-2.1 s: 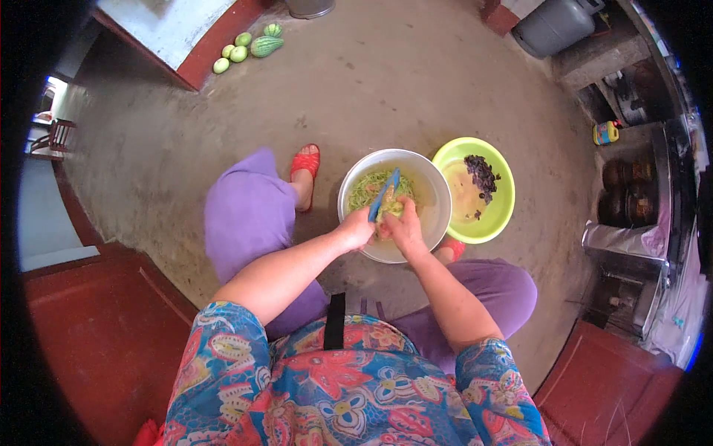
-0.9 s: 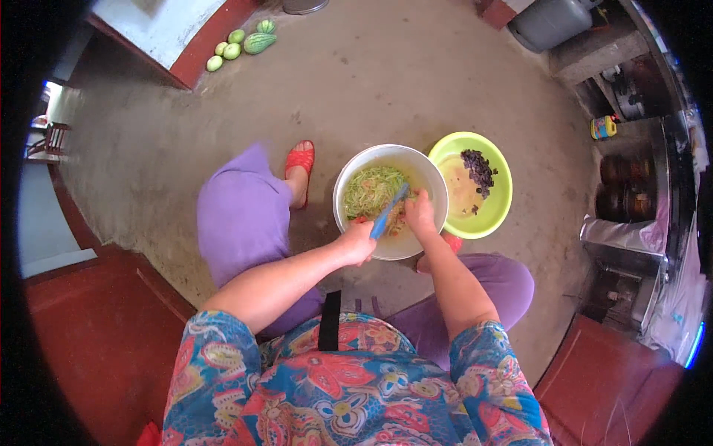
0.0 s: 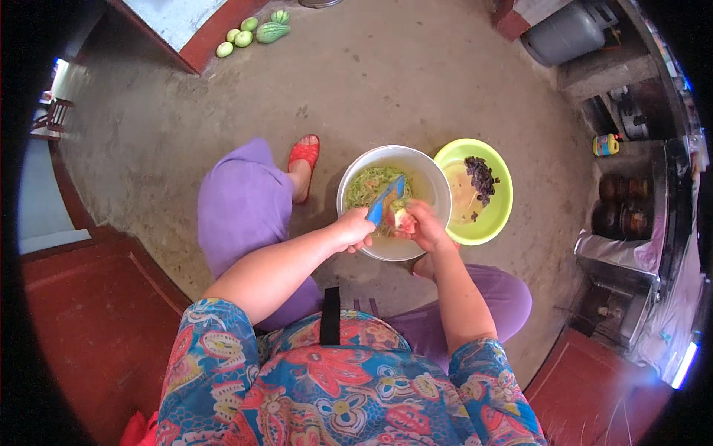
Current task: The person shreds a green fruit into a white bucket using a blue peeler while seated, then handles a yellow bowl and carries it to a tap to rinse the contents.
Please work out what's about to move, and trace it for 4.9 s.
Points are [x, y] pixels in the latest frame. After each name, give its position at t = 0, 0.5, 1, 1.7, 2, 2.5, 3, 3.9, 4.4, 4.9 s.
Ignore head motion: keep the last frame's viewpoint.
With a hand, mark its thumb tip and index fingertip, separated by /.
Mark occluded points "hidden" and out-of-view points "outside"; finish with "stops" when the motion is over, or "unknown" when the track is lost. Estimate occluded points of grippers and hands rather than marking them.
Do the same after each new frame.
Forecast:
green melon piece with red flesh: [403, 221] [387, 207] [396, 201] [398, 200] [378, 206] [409, 200] [396, 209] [387, 209] [407, 214] [395, 205]
right hand: [408, 205]/[403, 202] [391, 218]/[397, 198] [398, 208]/[401, 198] [401, 205]/[404, 196] [389, 211]/[390, 202] [409, 204]/[410, 195] [407, 206]/[403, 197] [389, 215]/[395, 211] [416, 203]/[409, 202] [394, 214]/[401, 200]

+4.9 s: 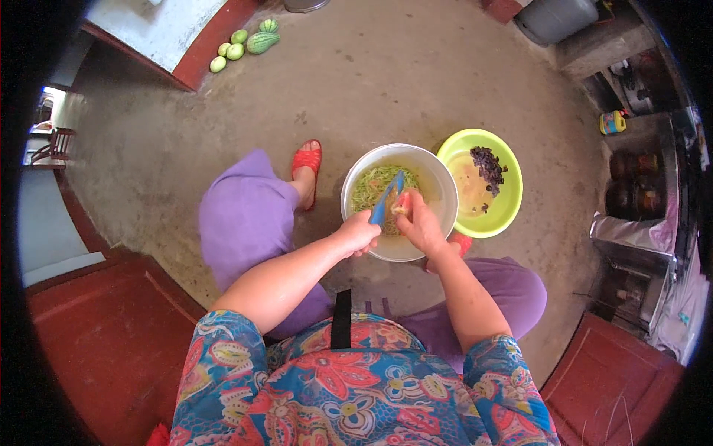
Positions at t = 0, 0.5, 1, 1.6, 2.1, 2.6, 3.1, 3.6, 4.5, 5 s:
blue handheld peeler/grater: [387, 198] [386, 199] [382, 209] [374, 213] [376, 188] [376, 188] [376, 188] [376, 188] [376, 188] hidden
green melon piece with red flesh: [401, 204] [392, 207] [395, 230] stops
yellow-green plastic basin: [479, 183] [479, 183] [479, 183] [479, 183] [479, 183] [479, 181] [489, 161] [486, 165] [521, 105] [512, 110]
pile of dark purple fruit skins: [488, 168] [488, 168] [488, 168] [488, 168] [488, 168] [493, 168] [507, 164] [511, 166] [509, 146] [496, 165]
left hand: [378, 232]/[379, 228] [383, 231]/[383, 228] [359, 231]/[357, 222] [353, 217]/[342, 207] [415, 141]/[407, 132] [450, 157]/[443, 155] [465, 117]/[455, 122] [449, 141]/[446, 138] [473, 47]/[473, 43] [427, 36]/[428, 26]
right hand: [401, 214]/[407, 199] [393, 211]/[396, 197] [415, 200]/[417, 191] [414, 213]/[410, 206] [495, 180]/[493, 182] [453, 167]/[452, 165] [469, 195]/[469, 192] [454, 178]/[454, 171] [494, 126]/[497, 120] [472, 124]/[471, 120]

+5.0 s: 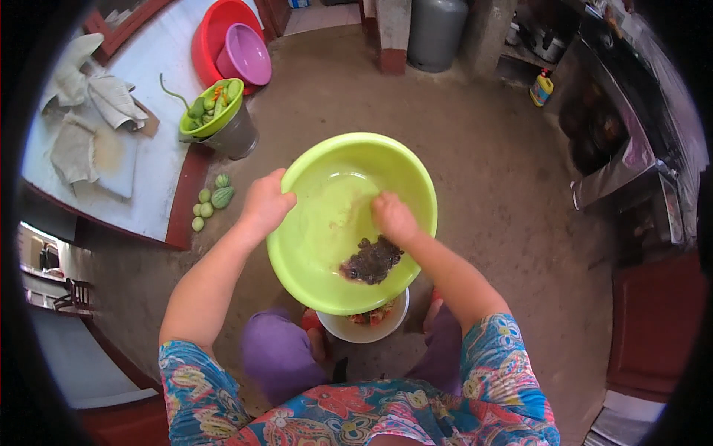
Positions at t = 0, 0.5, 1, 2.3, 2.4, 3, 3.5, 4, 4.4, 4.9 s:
yellow-green plastic basin: [352, 223] [331, 268] [355, 305] [351, 296] [348, 297] [338, 289] [345, 296] [340, 297] [329, 288] [321, 278]
pile of dark purple fruit skins: [372, 260] [366, 273] hidden [373, 311] stops
left hand: [287, 196]/[289, 181] [282, 248]/[279, 228] [305, 333]/[303, 315] [280, 307]/[277, 292] [279, 304]/[276, 289] [280, 298]/[276, 282] [289, 304]/[287, 288] [286, 303]/[283, 288] [277, 298]/[273, 283] [268, 292]/[263, 277]
right hand: [377, 215]/[376, 211] [380, 244]/[386, 238] [352, 294]/[357, 281] [361, 286]/[359, 278] [358, 307]/[355, 300] [359, 313]/[359, 300] [387, 276]/[385, 263] [389, 281]/[385, 268] [379, 288]/[380, 277] [377, 299]/[379, 293]

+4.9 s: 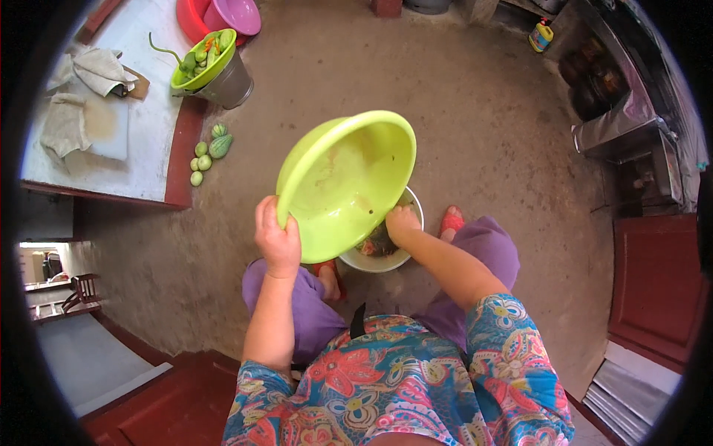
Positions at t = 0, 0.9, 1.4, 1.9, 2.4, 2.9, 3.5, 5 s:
yellow-green plastic basin: [345, 186] [355, 189] [344, 204] [346, 172] [329, 160] [407, 64] [596, 64] outside
off-white cleaning rag: [65, 127] [65, 127] [65, 127] [65, 127] [53, 124] hidden hidden outside
left hand: [285, 215]/[279, 198] [297, 235]/[295, 215] [283, 200]/[280, 189] [275, 159]/[277, 163] [53, 154]/[59, 151] [158, 24]/[165, 29] unknown
right hand: [393, 225]/[394, 219] [378, 234]/[375, 226] [388, 231]/[403, 253] [401, 217]/[400, 228] [378, 200]/[378, 215] [435, 133]/[424, 147] [620, 123]/[612, 128] outside

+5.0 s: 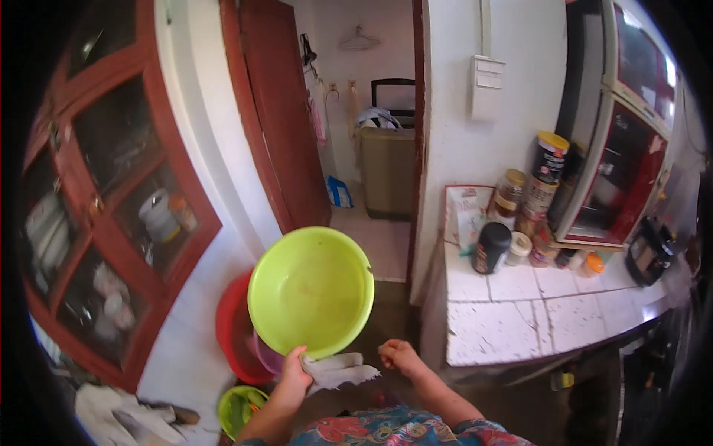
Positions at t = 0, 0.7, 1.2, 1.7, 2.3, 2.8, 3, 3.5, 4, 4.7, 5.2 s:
yellow-green plastic basin: [311, 292] [338, 186] [384, 158] [433, 151] [475, 142] [499, 148] [508, 147] [523, 151] [541, 166] [570, 190] [574, 191]
off-white cleaning rag: [339, 371] [321, 213] [360, 172] [400, 148] [461, 144] [488, 146] [497, 144] [516, 149] [534, 162] [554, 170] [557, 168]
white tap handle: hidden hidden hidden hidden [611, 179] [611, 179] [611, 179] [611, 179] [611, 179] [608, 193] [608, 199]
left hand: [306, 344]/[312, 339] [319, 212]/[323, 212] [362, 171]/[364, 174] [408, 153]/[411, 157] [459, 143]/[460, 148] [486, 147]/[487, 151] [496, 146]/[497, 150] [513, 149]/[512, 153] [531, 161]/[531, 166] [557, 179]/[556, 184] [561, 181]/[560, 185]
right hand: [382, 345]/[384, 353] [389, 214]/[388, 217] [415, 158]/[418, 162] [456, 161]/[455, 162] [516, 138]/[518, 138] [543, 143]/[545, 145] [548, 145]/[548, 146] [559, 149]/[559, 150] [593, 160]/[593, 161] [595, 162]/[595, 165] [580, 196]/[579, 196]

